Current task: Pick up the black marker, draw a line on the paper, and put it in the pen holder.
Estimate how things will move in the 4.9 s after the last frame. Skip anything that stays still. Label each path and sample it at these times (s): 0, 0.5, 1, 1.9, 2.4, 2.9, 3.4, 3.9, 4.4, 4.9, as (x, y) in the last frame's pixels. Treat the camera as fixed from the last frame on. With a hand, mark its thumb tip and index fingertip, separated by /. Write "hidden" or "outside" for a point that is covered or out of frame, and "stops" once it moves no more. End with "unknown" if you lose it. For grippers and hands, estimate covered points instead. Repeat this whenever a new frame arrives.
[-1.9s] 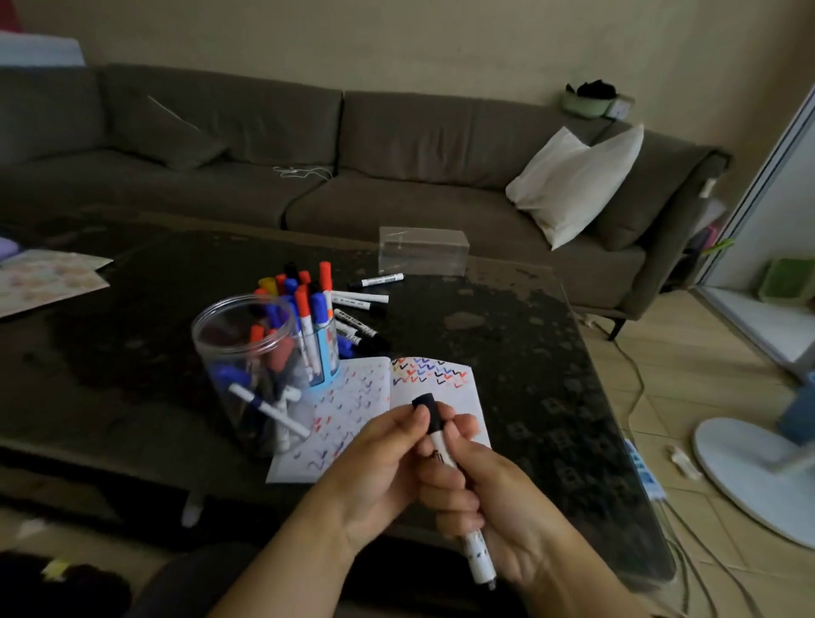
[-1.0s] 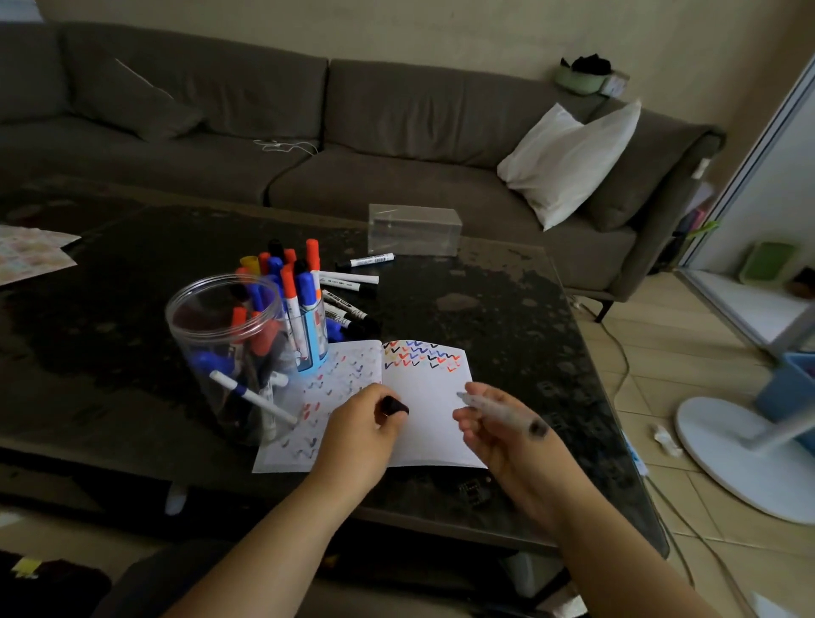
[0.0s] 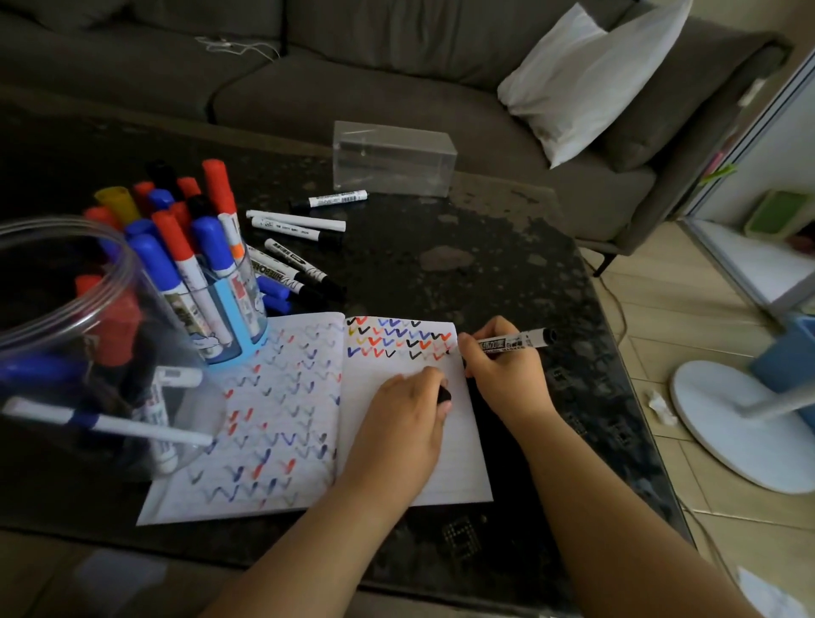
black-capped marker: (509, 342) (515, 341) (543, 369) (423, 539) hidden hidden hidden hidden hidden hidden
black-capped marker: (295, 232) (295, 232) (295, 232) (295, 232) (295, 232) (295, 232) (295, 232) (295, 232) (292, 225) (345, 225)
left hand: (454, 390)/(450, 379) (451, 387)/(448, 371) (373, 390)/(384, 375) (310, 600)/outside outside unknown
right hand: (461, 335)/(471, 350) (472, 333)/(478, 349) (495, 341)/(487, 376) (352, 476)/(373, 580) unknown

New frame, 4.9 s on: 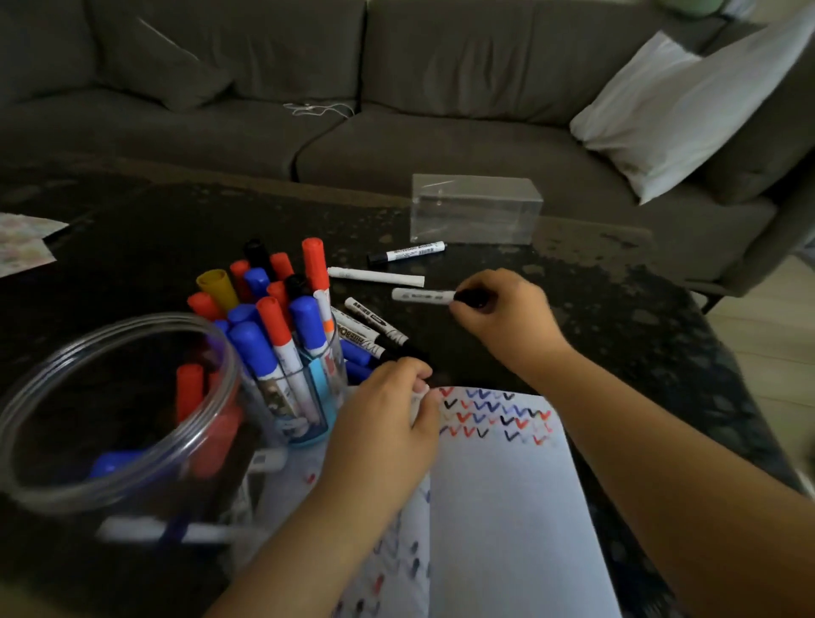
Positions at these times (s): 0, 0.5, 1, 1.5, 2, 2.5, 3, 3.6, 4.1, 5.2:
black-capped marker: (439, 297) outside hidden outside (525, 536) (531, 451) (514, 452) (563, 442) (670, 588) (258, 530)
left hand: (437, 378)/(434, 350) (508, 485)/(535, 472) outside (439, 533)/(428, 522) (450, 492)/(442, 479) (464, 545)/(454, 507) (460, 553)/(451, 523) (449, 477)/(448, 464) (454, 589)/(491, 583) outside
right hand: (454, 304)/(453, 289) (582, 523)/(511, 551) outside outside (486, 493)/(465, 457) (464, 426)/(469, 437) (455, 437)/(481, 463) (503, 412)/(511, 440) (588, 544)/outside unknown

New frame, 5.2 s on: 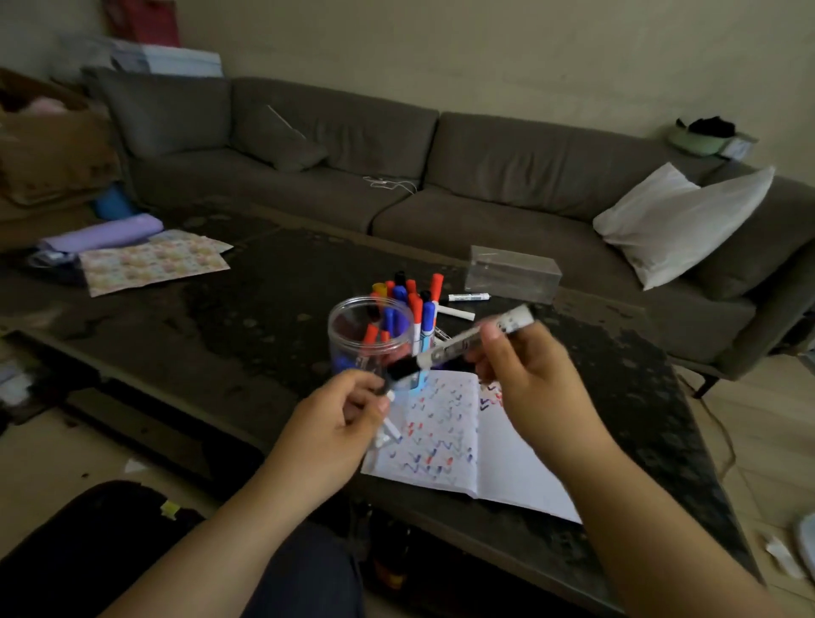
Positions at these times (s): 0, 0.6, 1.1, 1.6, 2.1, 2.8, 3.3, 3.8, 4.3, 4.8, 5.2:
black-capped marker: (461, 343) (384, 390) stops
black-capped marker: (451, 338) (451, 338) (451, 338) (449, 337) (508, 342) (591, 503) (585, 513) (582, 509) (565, 417) (546, 402) (538, 403)
left hand: (386, 398)/(392, 389) (358, 389)/(362, 385) (462, 398)/(464, 391) (473, 381)/(472, 367) (476, 385)/(481, 377) (541, 406)/(575, 417) (546, 411)/(575, 423) (482, 396)/(477, 393) (486, 420)/(488, 405) (496, 419)/(494, 406) (496, 419)/(493, 406)
right hand: (483, 324)/(474, 330) (386, 320)/(390, 308) (495, 380)/(494, 375) (469, 348)/(473, 343) (514, 337)/(516, 326) (549, 418)/(537, 446) (546, 430)/(538, 465) (554, 449)/(553, 424) (523, 400)/(509, 404) (502, 396)/(512, 409) (498, 402)/(507, 413)

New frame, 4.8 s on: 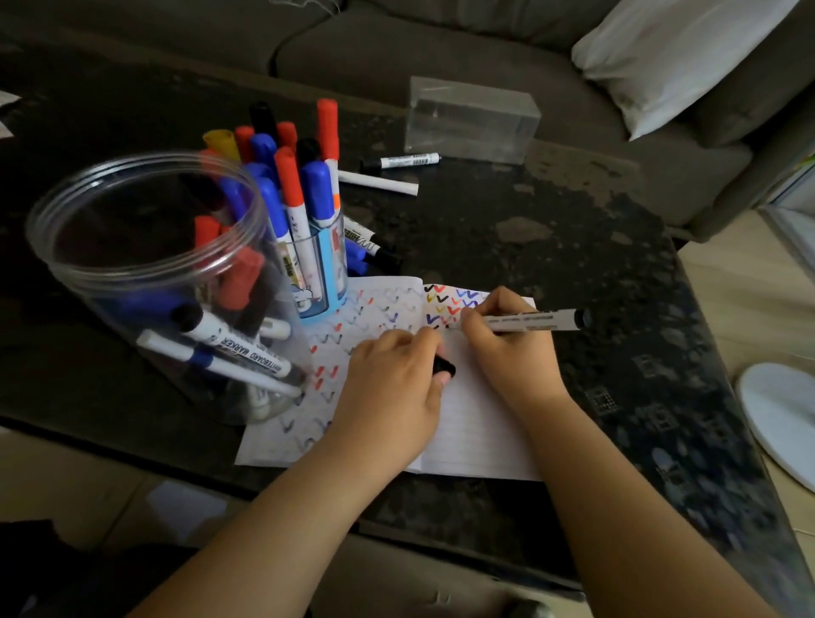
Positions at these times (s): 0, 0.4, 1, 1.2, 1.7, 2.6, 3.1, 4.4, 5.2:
black-capped marker: (528, 321) (516, 323) (571, 335) (635, 355) (684, 447) (409, 356) (192, 244) (165, 319) (165, 319)
black-capped marker: (363, 232) (363, 232) (363, 232) (363, 232) (363, 232) (363, 232) hidden (369, 232) (610, 599)
left hand: (452, 354)/(449, 332) (451, 353)/(448, 333) (435, 333)/(440, 324) (435, 345)/(454, 333) (491, 454)/(528, 445) (280, 442)/(296, 388) (115, 368)/(122, 328) (409, 290)/(414, 271) (509, 364)/(548, 415)
right hand: (460, 311)/(476, 328) (455, 319)/(469, 336) (503, 308)/(507, 324) (572, 319)/(557, 350) (603, 404)/(621, 474) (510, 279)/(458, 315) (134, 190)/(190, 191) (390, 259)/(400, 255) (538, 386)/(480, 451)

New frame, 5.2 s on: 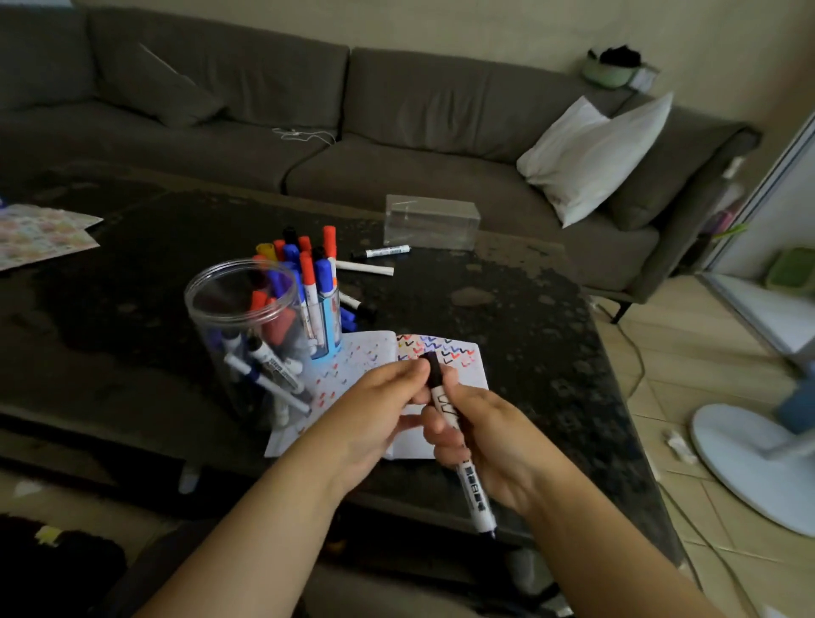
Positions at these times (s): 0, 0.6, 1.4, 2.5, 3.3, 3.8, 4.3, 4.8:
black-capped marker: (458, 446) (460, 462) (490, 383) (474, 363) (490, 357) (481, 373) (439, 383) (372, 331)
left hand: (428, 361)/(449, 386) (436, 385)/(461, 398) (397, 379)/(393, 378) (416, 386)/(415, 378) (394, 370)/(402, 357) (414, 405)/(431, 408) (389, 396)/(393, 399) (282, 384)/(280, 356)
right hand: (439, 367)/(408, 400) (434, 405)/(423, 439) (450, 382)/(436, 365) (425, 357)/(435, 370) (456, 335)/(454, 357) (449, 352)/(455, 386) (411, 381)/(409, 413) (346, 340)/(349, 332)

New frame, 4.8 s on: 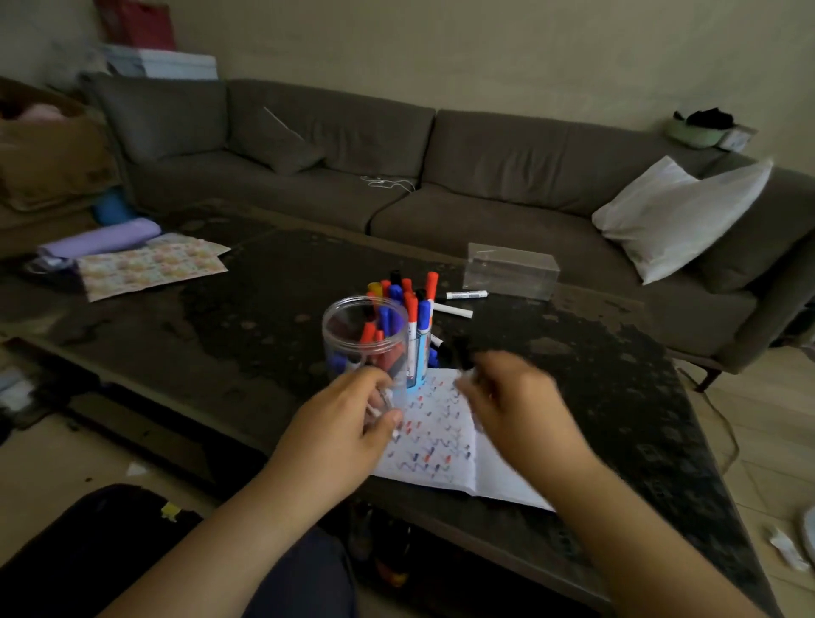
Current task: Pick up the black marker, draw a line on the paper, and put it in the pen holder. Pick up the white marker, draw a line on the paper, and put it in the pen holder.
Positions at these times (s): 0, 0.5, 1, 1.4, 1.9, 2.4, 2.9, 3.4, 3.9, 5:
black-capped marker: (466, 370) (383, 328) hidden hidden hidden hidden hidden hidden hidden hidden
slim white marker: (452, 310) (452, 310) (452, 310) (452, 310) (441, 311) (545, 348) (580, 493) (541, 457) (564, 477) (556, 392)
left hand: (400, 407)/(400, 383) (363, 404)/(366, 375) (464, 404)/(468, 386) (483, 362)/(482, 347) (485, 352)/(483, 338) (500, 354)/(500, 344) (536, 413)/(556, 427) (520, 422)/(540, 434) (519, 406)/(540, 422) (501, 422)/(504, 409)
right hand: (455, 375)/(455, 369) (378, 321)/(384, 327) (505, 370)/(506, 360) (492, 339)/(497, 320) (455, 318)/(458, 312) (544, 338)/(532, 337) (538, 423)/(516, 444) (513, 461)/(512, 405) (519, 426)/(513, 446) (521, 398)/(516, 403)

